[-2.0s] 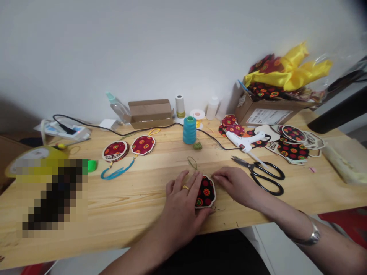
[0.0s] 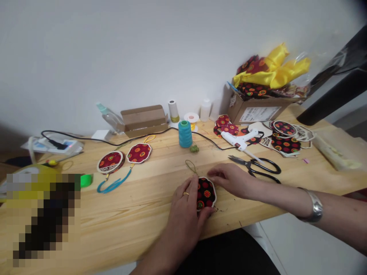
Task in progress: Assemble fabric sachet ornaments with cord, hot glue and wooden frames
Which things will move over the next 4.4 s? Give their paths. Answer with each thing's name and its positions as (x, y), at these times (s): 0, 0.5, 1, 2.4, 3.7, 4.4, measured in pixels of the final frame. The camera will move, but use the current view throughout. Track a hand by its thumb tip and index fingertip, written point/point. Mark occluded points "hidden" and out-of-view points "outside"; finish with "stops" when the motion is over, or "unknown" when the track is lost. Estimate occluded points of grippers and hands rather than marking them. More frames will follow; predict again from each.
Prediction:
black patterned sachet ornament with wooden frame and blue tassel: (204, 194) (204, 194) (204, 195) (210, 218) (212, 205) (182, 158)
left hand: (206, 205)/(197, 177) (206, 205)/(198, 176) (207, 205)/(198, 177) (211, 231)/(204, 197) (218, 221)/(201, 182) (178, 145)/(184, 147)
right hand: (211, 179)/(209, 183) (206, 184)/(206, 185) (207, 185)/(209, 185) (226, 236)/(242, 264) (221, 213)/(232, 230) (190, 163)/(198, 172)

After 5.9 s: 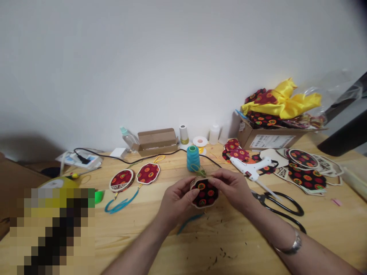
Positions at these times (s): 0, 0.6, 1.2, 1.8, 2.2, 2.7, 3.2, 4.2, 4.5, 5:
black patterned sachet ornament with wooden frame and blue tassel: (205, 192) (206, 196) (205, 204) (204, 203) (196, 193) (197, 194) (197, 194) (198, 198) stops
left hand: (201, 191)/(200, 180) (200, 189)/(202, 188) (201, 192)/(204, 189) (196, 186)/(200, 188) (189, 178)/(192, 177) (189, 180)/(192, 178) (189, 180)/(192, 178) (198, 183)/(199, 187) stops
right hand: (209, 180)/(208, 181) (209, 182)/(209, 185) (206, 188)/(207, 192) (206, 183)/(204, 189) (206, 192)/(204, 194) (204, 192)/(209, 200) (205, 188)/(199, 188) (203, 185)/(210, 198) (203, 185)/(207, 201) (202, 193)/(207, 203)

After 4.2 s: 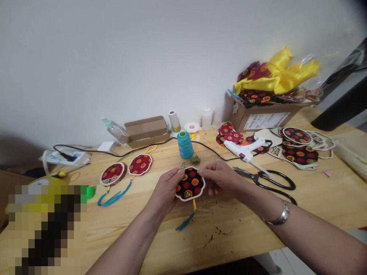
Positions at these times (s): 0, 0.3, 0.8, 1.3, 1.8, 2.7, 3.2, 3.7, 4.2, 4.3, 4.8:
black patterned sachet ornament with wooden frame and blue tassel: (190, 184) (189, 184) (190, 184) (193, 173) (195, 171) stops
left hand: (190, 169)/(191, 173) (190, 170)/(191, 173) (189, 170)/(192, 174) (183, 166)/(193, 170) (193, 176)/(194, 172) (191, 174)/(187, 157) (191, 174)/(187, 157) (196, 184)/(187, 158) (196, 184)/(186, 158) (196, 183)/(186, 158) (191, 173)/(187, 158)
right hand: (195, 171)/(202, 182) (195, 170)/(200, 186) (194, 178)/(200, 187) (199, 170)/(204, 177) (200, 167)/(207, 174) stops

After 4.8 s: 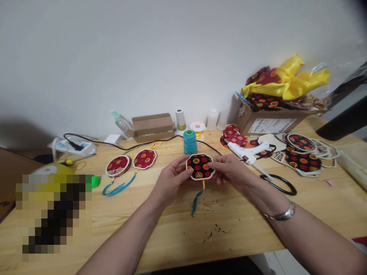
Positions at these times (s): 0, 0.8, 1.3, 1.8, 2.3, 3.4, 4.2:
black patterned sachet ornament with wooden frame and blue tassel: (200, 167) (199, 172) (198, 174) (193, 169) (191, 167) (192, 168) (194, 170)
left hand: (195, 170)/(191, 156) (198, 176)/(198, 170) (199, 180)/(200, 171) (196, 175)/(195, 167) (192, 172)/(192, 164) (193, 174)/(193, 165) (197, 176)/(196, 167)
right hand: (205, 164)/(211, 170) (204, 168)/(208, 174) (202, 170)/(207, 178) (202, 167)/(201, 156) (199, 177)/(194, 164) (201, 175)/(197, 169) (201, 168)/(204, 173)

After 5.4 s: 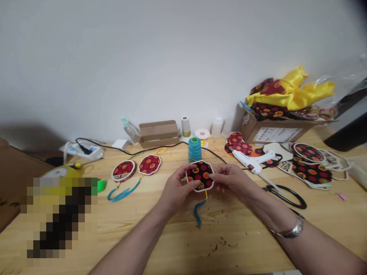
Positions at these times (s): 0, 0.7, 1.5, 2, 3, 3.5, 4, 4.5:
black patterned sachet ornament with wooden frame and blue tassel: (200, 176) (201, 177) (201, 178) (200, 178) (203, 183) (205, 186) stops
left hand: (201, 181)/(196, 168) (195, 176)/(193, 171) (194, 174)/(195, 165) (199, 180)/(198, 166) (202, 186)/(202, 169) (202, 188)/(205, 172) (204, 187)/(202, 171) (198, 175)/(203, 175)
right hand: (207, 174)/(214, 180) (207, 175)/(214, 180) (207, 176)/(214, 181) (206, 176)/(215, 182) (210, 170)/(206, 176) (209, 174)/(212, 179) stops

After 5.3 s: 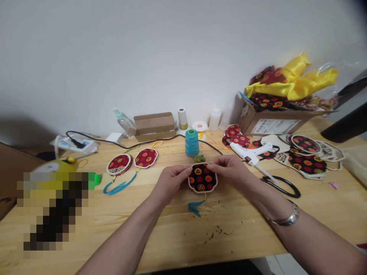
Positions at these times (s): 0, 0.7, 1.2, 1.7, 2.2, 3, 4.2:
black patterned sachet ornament with wooden frame and blue tassel: (202, 178) (201, 173) (203, 180) (204, 179) (205, 173) (204, 170) hidden
left hand: (195, 168)/(199, 167) (191, 168)/(198, 161) (195, 170)/(199, 169) (195, 169)/(198, 169) (199, 175)/(200, 172) (198, 172)/(197, 172) unknown
right hand: (206, 166)/(212, 171) (209, 165)/(213, 169) (206, 167)/(213, 173) (206, 166)/(212, 172) (208, 161)/(212, 169) (209, 158)/(215, 167) (205, 163)/(205, 173)

